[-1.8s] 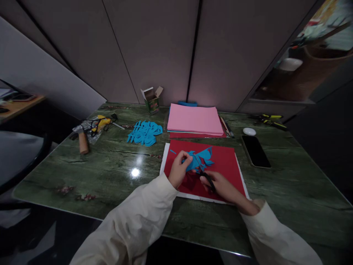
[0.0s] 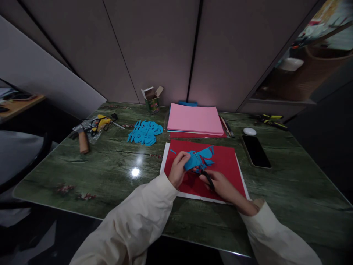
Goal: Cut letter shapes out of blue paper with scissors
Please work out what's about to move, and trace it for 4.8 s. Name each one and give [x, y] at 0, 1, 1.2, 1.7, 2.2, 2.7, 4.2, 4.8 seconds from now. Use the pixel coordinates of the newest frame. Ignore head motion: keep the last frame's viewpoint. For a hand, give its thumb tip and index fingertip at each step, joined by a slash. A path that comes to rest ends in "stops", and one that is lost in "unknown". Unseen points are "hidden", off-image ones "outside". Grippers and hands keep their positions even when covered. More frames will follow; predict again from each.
left hand: [191, 155]/[190, 159] [194, 160]/[192, 154] [191, 157]/[189, 152] stops

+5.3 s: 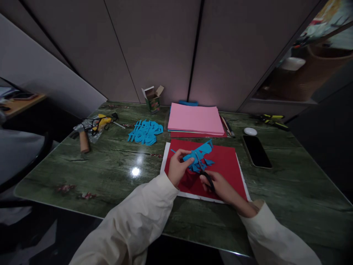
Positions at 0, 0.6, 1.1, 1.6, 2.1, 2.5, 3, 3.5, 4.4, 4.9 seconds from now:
right hand: [200, 176]/[204, 185] [200, 176]/[204, 185] [200, 176]/[204, 185] [200, 176]/[204, 185] [201, 176]/[205, 184] [200, 175]/[204, 183] [201, 175]/[205, 183] [202, 176]/[208, 184] [204, 177]/[211, 185] [205, 177]/[213, 185]

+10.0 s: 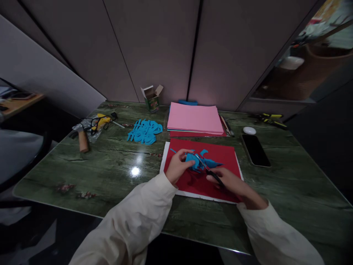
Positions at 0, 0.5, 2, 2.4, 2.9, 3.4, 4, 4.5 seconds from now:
left hand: [196, 162]/[194, 153] [199, 164]/[198, 159] stops
right hand: [206, 177]/[215, 183] [204, 177]/[211, 182] [211, 174]/[208, 185] [206, 173]/[201, 181] [203, 172]/[199, 183] [202, 173]/[201, 184] [203, 174]/[203, 184] [205, 174]/[208, 184]

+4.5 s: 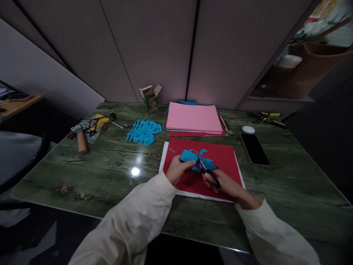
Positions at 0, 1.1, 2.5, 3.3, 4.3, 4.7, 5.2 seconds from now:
black-handled scissors: [207, 171] [211, 170] [212, 172] [212, 173] [210, 172] [211, 172] [211, 179]
left hand: [196, 162]/[195, 160] [199, 166]/[199, 161] [198, 167]/[198, 162] [199, 167]/[200, 162] [198, 165]/[199, 165] [196, 161]/[196, 160] [188, 152]/[186, 154]
right hand: [204, 174]/[207, 183] [211, 178]/[217, 185] [210, 179]/[216, 183] [210, 180]/[212, 181] [208, 178]/[212, 181] [209, 179]/[215, 182] [209, 184]/[216, 190]

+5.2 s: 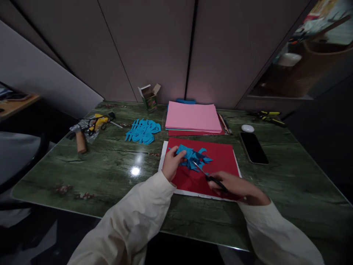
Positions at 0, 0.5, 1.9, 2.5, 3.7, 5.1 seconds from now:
blue paper piece: [186, 154] [188, 155] [190, 157] [188, 156] [192, 160] [190, 157]
black-handled scissors: [210, 178] [208, 173] [206, 171] [213, 172] stops
left hand: [187, 152]/[185, 153] [189, 154]/[188, 155] [193, 158]/[192, 158] [188, 153]/[186, 155] [196, 163]/[194, 152] [191, 157]/[191, 147]
right hand: [207, 182]/[214, 189] [206, 177]/[210, 186] [203, 174]/[209, 183] [210, 174]/[212, 183] [208, 178]/[213, 185] [209, 177]/[216, 185]

